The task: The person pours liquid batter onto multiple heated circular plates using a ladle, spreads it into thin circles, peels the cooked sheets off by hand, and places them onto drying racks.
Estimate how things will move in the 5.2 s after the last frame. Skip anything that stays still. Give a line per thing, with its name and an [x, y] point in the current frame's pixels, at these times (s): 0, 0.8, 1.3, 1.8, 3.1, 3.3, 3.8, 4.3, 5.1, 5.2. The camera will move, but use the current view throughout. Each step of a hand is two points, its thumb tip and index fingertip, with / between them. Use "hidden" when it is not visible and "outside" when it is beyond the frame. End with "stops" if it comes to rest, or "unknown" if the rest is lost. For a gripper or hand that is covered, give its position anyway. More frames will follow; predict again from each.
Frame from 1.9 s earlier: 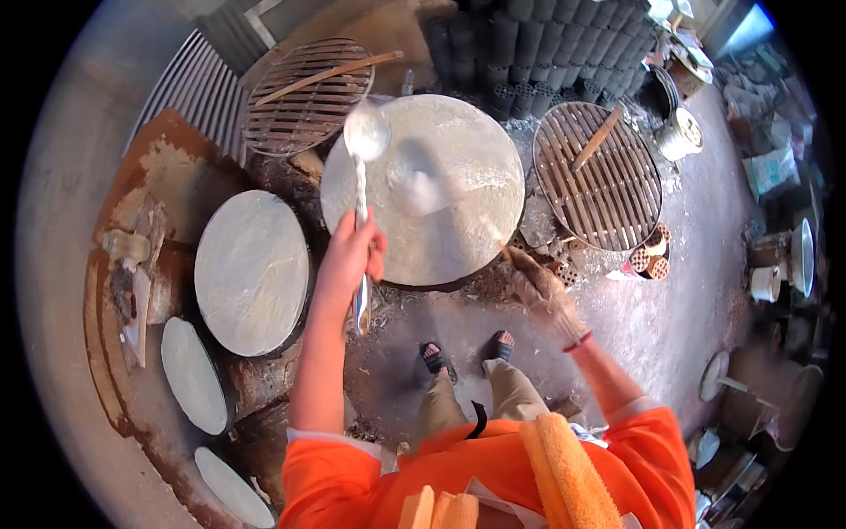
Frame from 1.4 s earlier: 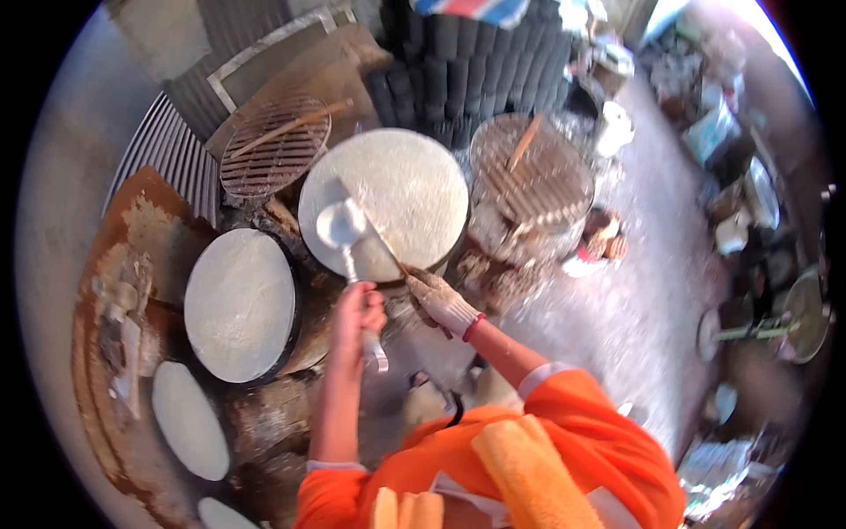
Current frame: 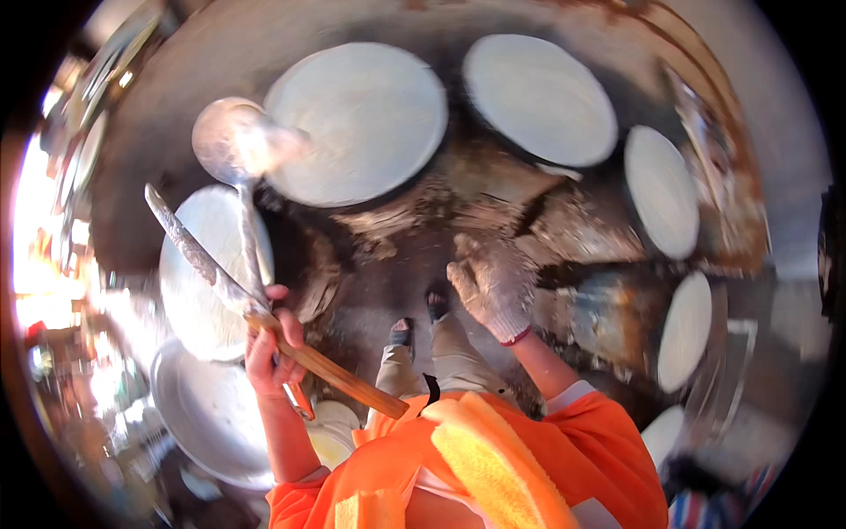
metal ladle: [247, 231] [177, 436] [217, 447] [212, 423] [187, 318] [173, 293] [223, 207] [502, 297] [574, 427] [553, 427]
long wooden-handled spreader blade: [258, 315] [215, 464] [248, 465] [241, 452] [202, 354] [195, 350] [228, 269] [458, 317] [547, 444] [527, 445]
thin round pancake sheet: [209, 278] [166, 316] [150, 346] [139, 218] [296, 120] [309, 106] [481, 39] [640, 464] [557, 512] [569, 506]
thin round pancake sheet: [354, 123] [354, 123] [354, 123] [354, 123] [320, 123] [313, 124] [497, 51] [637, 455] [557, 511] [569, 506]
left hand: [263, 324]/[278, 288] [217, 467]/[207, 445] [244, 471]/[238, 451] [246, 455]/[244, 439] [206, 364]/[211, 343] [203, 360]/[208, 329] [236, 286]/[249, 258] [453, 321]/[464, 317] [546, 445]/[551, 442] [527, 448]/[533, 441]
right hand: [452, 273]/[465, 240] [288, 303]/[256, 290] [246, 286]/[243, 283] [189, 114]/[180, 103] [296, 174]/[314, 149] [328, 124]/[337, 119] [588, 105]/[573, 90] [668, 454]/[670, 444] outside [531, 523]/[534, 522]

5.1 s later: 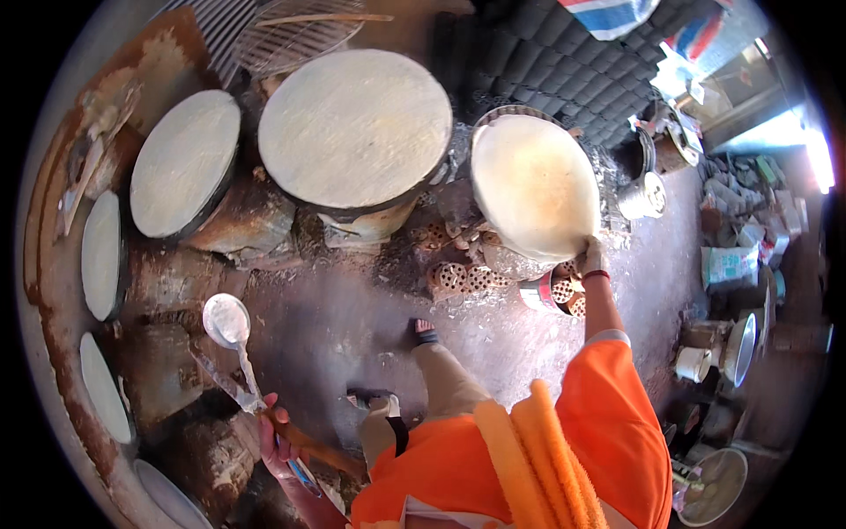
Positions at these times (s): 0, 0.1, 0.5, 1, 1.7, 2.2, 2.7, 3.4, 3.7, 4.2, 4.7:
metal ladle: [247, 370] [249, 404] [243, 472] outside outside hidden hidden [149, 466] [146, 465] [161, 494] [162, 494]
long wooden-handled spreader blade: [264, 413] [266, 440] [261, 478] outside outside hidden outside [147, 441] [140, 429] [146, 446] [138, 447]
thin round pancake sheet: [535, 185] [517, 177] [408, 489] hidden hidden hidden hidden hidden hidden hidden hidden
thin round pancake sheet: [535, 185] [517, 177] [408, 489] hidden hidden hidden hidden hidden hidden hidden hidden
left hand: [257, 424]/[267, 401] [267, 442]/[272, 420] [272, 481]/[269, 470] outside outside unknown
right hand: [575, 237]/[573, 239] [550, 232]/[550, 226] [307, 459]/[279, 441] outside outside unknown

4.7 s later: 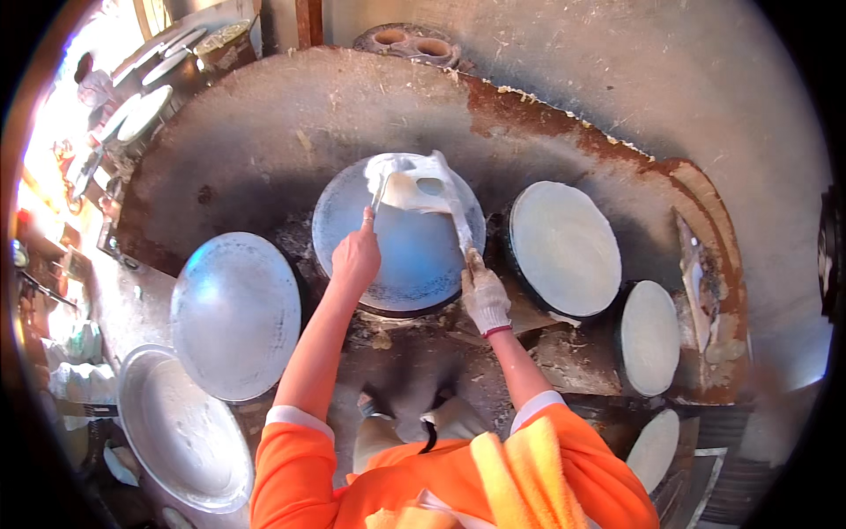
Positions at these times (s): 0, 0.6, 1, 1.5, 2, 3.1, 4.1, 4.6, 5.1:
metal ladle: [378, 196] [322, 233] [340, 227] [318, 298] [243, 254] [258, 352] [340, 321] [370, 305] [351, 282]
long wooden-handled spreader blade: [459, 218] [447, 209] [419, 213] [390, 223] [343, 296] [398, 318] [467, 290] [472, 221] [475, 266]
left hand: [367, 241]/[364, 211] [333, 271]/[323, 241] [332, 273]/[329, 241] [323, 361]/[310, 328] [284, 335]/[281, 304] [281, 407]/[278, 385] [351, 370]/[346, 348] [372, 354]/[374, 334] [341, 329]/[353, 315]
right hand: [460, 272]/[467, 256] [452, 255]/[453, 236] [437, 262]/[432, 242] [418, 269]/[413, 258] [377, 332]/[371, 346] [400, 362]/[399, 368] [489, 326]/[489, 333] [487, 273]/[489, 273] [461, 320]/[469, 302]

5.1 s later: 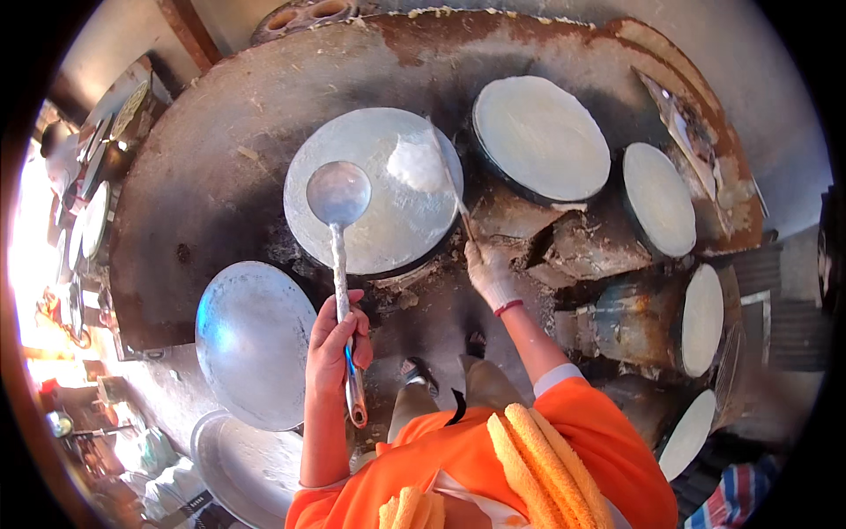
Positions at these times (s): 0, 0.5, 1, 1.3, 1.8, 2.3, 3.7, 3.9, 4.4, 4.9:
metal ladle: [338, 264] [348, 213] [343, 248] [359, 286] [213, 359] [249, 342] [233, 452] [226, 453] [198, 389] [285, 446]
long wooden-handled spreader blade: [453, 189] [448, 164] [404, 223] [364, 235] [314, 283] [289, 313] [251, 353] [242, 306] [243, 345] [256, 377]
left hand: [352, 314]/[357, 294] [348, 239]/[357, 234] [353, 266]/[353, 278] [359, 299]/[372, 299] [229, 380]/[243, 370] [269, 377]/[248, 360] [251, 466]/[246, 449] [243, 471]/[243, 455] [218, 406]/[219, 395] [325, 469]/[304, 465]
right hand: [465, 247]/[464, 226] [469, 218]/[461, 198] [436, 255]/[432, 249] [406, 283]/[403, 274] [354, 329]/[350, 310] [334, 349]/[325, 332] [294, 354]/[282, 339] [292, 329]/[281, 315] [285, 342]/[274, 334] [299, 368]/[288, 361]

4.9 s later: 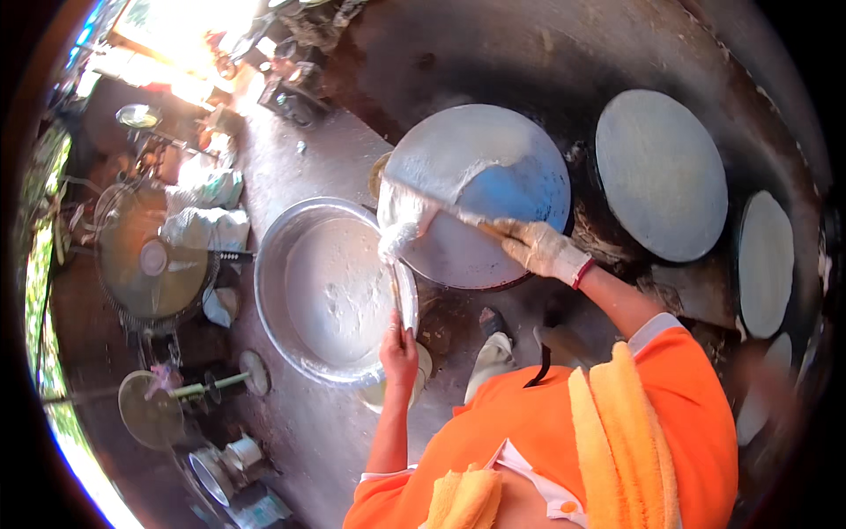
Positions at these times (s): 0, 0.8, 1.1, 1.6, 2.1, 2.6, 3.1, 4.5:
metal ladle: [395, 284] [288, 302] [318, 349] [318, 409] [356, 345] [378, 370] [403, 334] [400, 314]
long wooden-handled spreader blade: [456, 212] [399, 259] [404, 271] [491, 286] [540, 278] [539, 255] [569, 220] [525, 187]
left hand: [408, 333]/[394, 313] [321, 355]/[325, 334] [347, 394]/[344, 377] [350, 440]/[343, 425] [385, 391]/[379, 370] [415, 403]/[407, 384] [435, 374]/[430, 355] [417, 361]/[422, 341]
right hand: [508, 242]/[499, 227] [429, 313]/[423, 299] [417, 302]/[416, 299] [477, 317]/[475, 324] [540, 319]/[535, 328] [566, 295]/[565, 309] [594, 268]/[591, 275] [552, 242]/[549, 218]

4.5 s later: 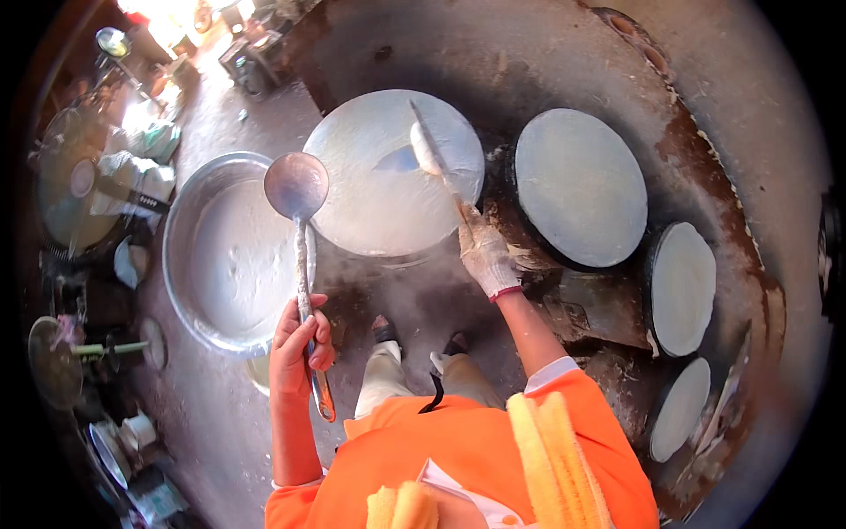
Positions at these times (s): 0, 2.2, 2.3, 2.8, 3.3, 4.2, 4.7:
metal ladle: [301, 264] [193, 259] [262, 231] [550, 233] [622, 236] [668, 345] [685, 350]
long wooden-handled spreader blade: [444, 172] [407, 231] [416, 215] [523, 276] [605, 271] [648, 373] [662, 370]
thin round pancake sheet: [682, 288] [682, 288] [682, 288] [694, 289] [697, 261] [690, 401] [699, 417]
left hand: [313, 317]/[319, 299] [231, 287]/[221, 272] [290, 270]/[284, 254] [528, 301]/[529, 268] [609, 304]/[605, 271] [641, 392]/[646, 365] [653, 391]/[657, 363]
right hand: [463, 227]/[463, 205] [438, 284]/[437, 261] [431, 290]/[435, 254] [659, 335]/[668, 324] [687, 308]/[694, 304] [648, 435]/[654, 425] [649, 435]/[661, 427]

